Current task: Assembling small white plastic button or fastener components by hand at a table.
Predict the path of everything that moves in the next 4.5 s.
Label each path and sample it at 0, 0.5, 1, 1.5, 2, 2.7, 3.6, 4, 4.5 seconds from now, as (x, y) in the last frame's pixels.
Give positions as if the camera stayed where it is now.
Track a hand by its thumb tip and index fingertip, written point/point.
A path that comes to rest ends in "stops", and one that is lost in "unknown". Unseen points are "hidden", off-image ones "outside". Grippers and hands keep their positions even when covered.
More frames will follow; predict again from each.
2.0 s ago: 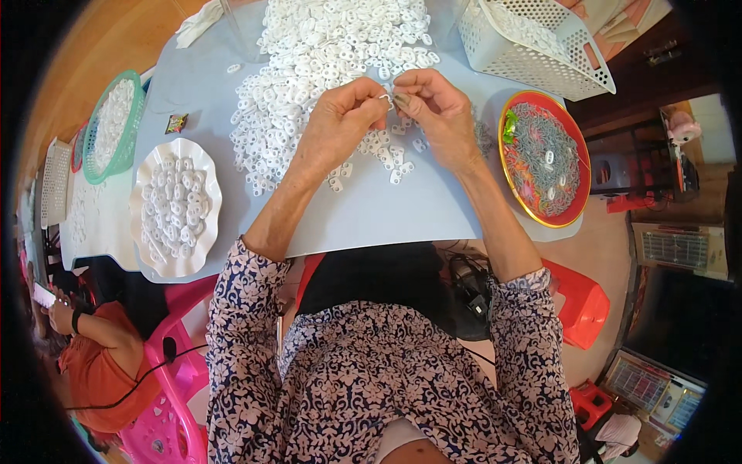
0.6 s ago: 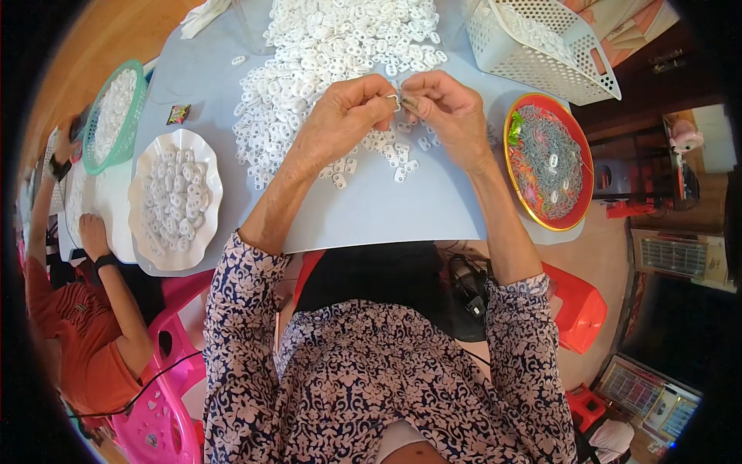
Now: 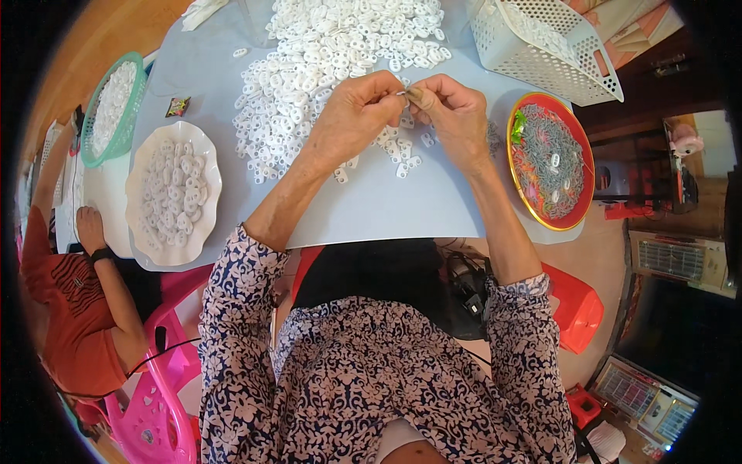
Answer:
white oval plastic fastener half: hidden hidden hidden hidden hidden hidden (390, 94) (396, 89) (403, 83)
left hand: (398, 103)/(400, 114) (402, 102)/(402, 112) (400, 100)/(402, 107) (404, 105)/(406, 113) (401, 97)/(406, 103) (398, 99)/(405, 100) (373, 74)/(378, 80) (406, 101)/(406, 95) (397, 93)/(397, 88)
right hand: (412, 91)/(408, 96) (419, 92)/(420, 75) (419, 90)/(413, 91) (416, 90)/(418, 100) (425, 81)/(417, 86) (425, 80)/(418, 89) (444, 70)/(439, 73) (451, 68)/(446, 66) (437, 78)/(429, 71)

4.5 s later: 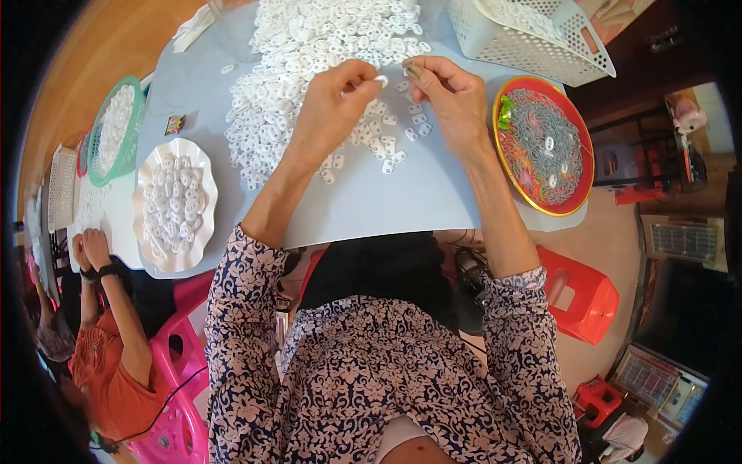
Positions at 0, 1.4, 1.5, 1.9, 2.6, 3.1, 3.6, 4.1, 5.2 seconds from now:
white oval plastic fastener half: (381, 81) (379, 73) (379, 74) (382, 75) (388, 73) (386, 85) (387, 91) (390, 95) hidden
left hand: (376, 91)/(377, 86) (367, 73)/(373, 73) (367, 76)/(373, 72) (371, 74)/(375, 75) (377, 81)/(384, 97) (372, 81)/(380, 103) (378, 78)/(379, 105) (380, 82)/(382, 111) (318, 60)/(333, 69)
right hand: (414, 72)/(405, 66) (390, 93)/(389, 65) (390, 93)/(387, 67) (392, 94)/(387, 66) (397, 86)/(391, 67) (381, 103)/(382, 76) (382, 103)/(384, 83) (380, 103)/(388, 93) (455, 10)/(453, 4)

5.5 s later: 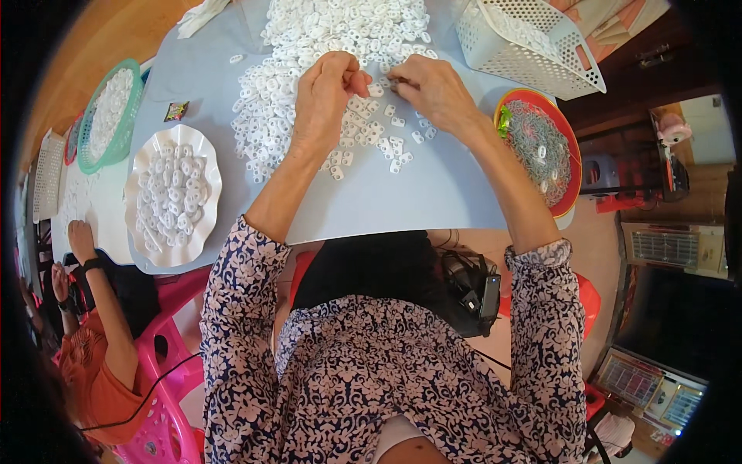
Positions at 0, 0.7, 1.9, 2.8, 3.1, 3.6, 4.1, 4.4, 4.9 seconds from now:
left hand: (343, 59)/(358, 72) (371, 79)/(377, 88) (375, 83)/(379, 86) (332, 50)/(344, 55) (328, 52)/(341, 55) (325, 51)/(337, 54) (335, 56)/(346, 60) stops
right hand: (401, 84)/(396, 75) (396, 67)/(389, 58) (389, 81)/(386, 81) (391, 91)/(386, 84) (394, 79)/(390, 73) (400, 62)/(389, 56) (399, 67)/(392, 59) (402, 57)/(397, 50) (407, 62)/(398, 58)

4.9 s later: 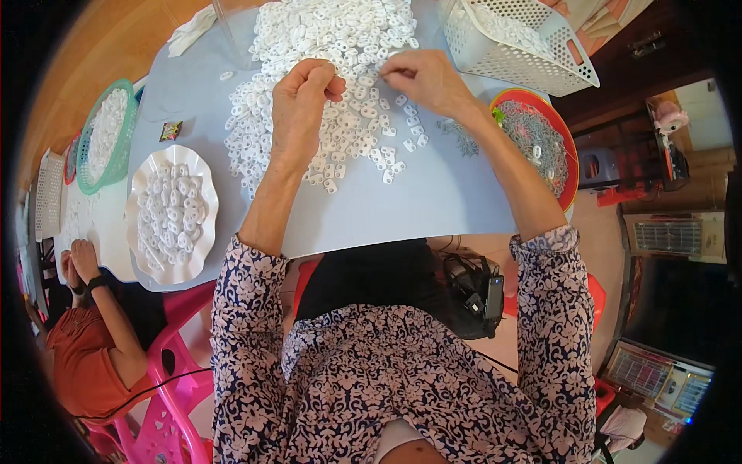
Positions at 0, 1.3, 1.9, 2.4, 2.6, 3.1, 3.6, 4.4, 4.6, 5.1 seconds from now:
left hand: (327, 70)/(339, 75) (339, 77)/(348, 84) (352, 80)/(363, 86) (349, 79)/(360, 85) (358, 87)/(367, 95) (364, 94)/(370, 101) (362, 93)/(369, 101) (368, 89)/(372, 99) stops
right hand: (397, 69)/(388, 65) (391, 86)/(383, 82) (389, 89)/(387, 87) (387, 86)/(383, 84) (386, 81)/(377, 76) (383, 90)/(375, 85) (383, 86)/(380, 75) (386, 83)/(386, 70) stops

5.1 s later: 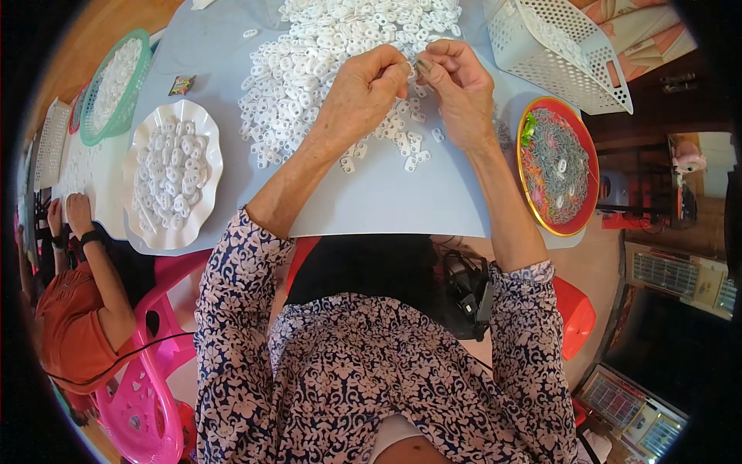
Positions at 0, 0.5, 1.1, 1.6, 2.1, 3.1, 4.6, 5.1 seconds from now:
left hand: (402, 67)/(405, 80) (402, 69)/(404, 83) (411, 81)/(410, 93) (404, 80)/(397, 93) (407, 82)/(406, 95) (405, 78)/(407, 92) (389, 94)/(397, 82) (394, 62)/(400, 64)
right hand: (424, 64)/(426, 49) (423, 67)/(424, 51) (426, 67)/(420, 74) (421, 69)/(422, 82) (424, 71)/(426, 84) (429, 65)/(425, 77) (441, 55)/(435, 54) (438, 59)/(424, 56)

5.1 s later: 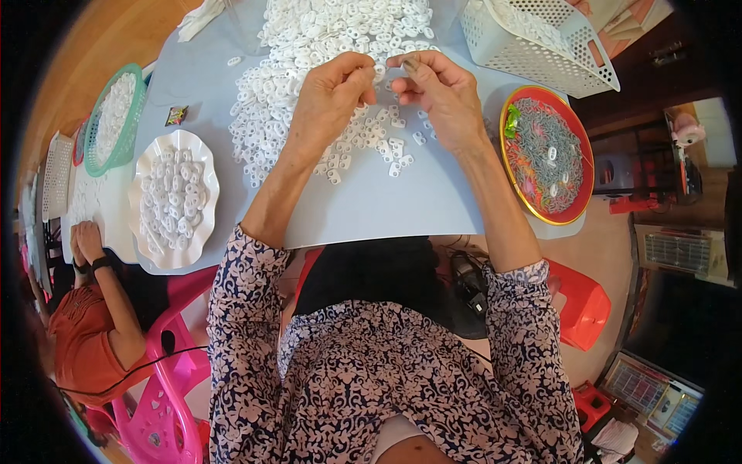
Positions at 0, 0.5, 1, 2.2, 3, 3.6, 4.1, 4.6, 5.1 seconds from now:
white oval plastic fastener half: (379, 70) (382, 71) (375, 70) (377, 90) (382, 73) (381, 75) (386, 79) (392, 84) (380, 67)
left hand: (369, 73)/(376, 74) (378, 77)/(385, 71) (366, 69)/(379, 71) (371, 86)/(372, 98) (371, 76)/(370, 94) (368, 73)/(367, 92) (358, 67)/(357, 87) (380, 84)/(374, 89) (365, 69)/(372, 95)
right hand: (410, 64)/(397, 63) (410, 62)/(397, 61) (401, 77)/(387, 65) (387, 102)/(381, 83) (397, 84)/(389, 64) (389, 88)/(384, 66) (394, 84)/(388, 80) (406, 70)/(398, 66) (398, 74)/(389, 71)

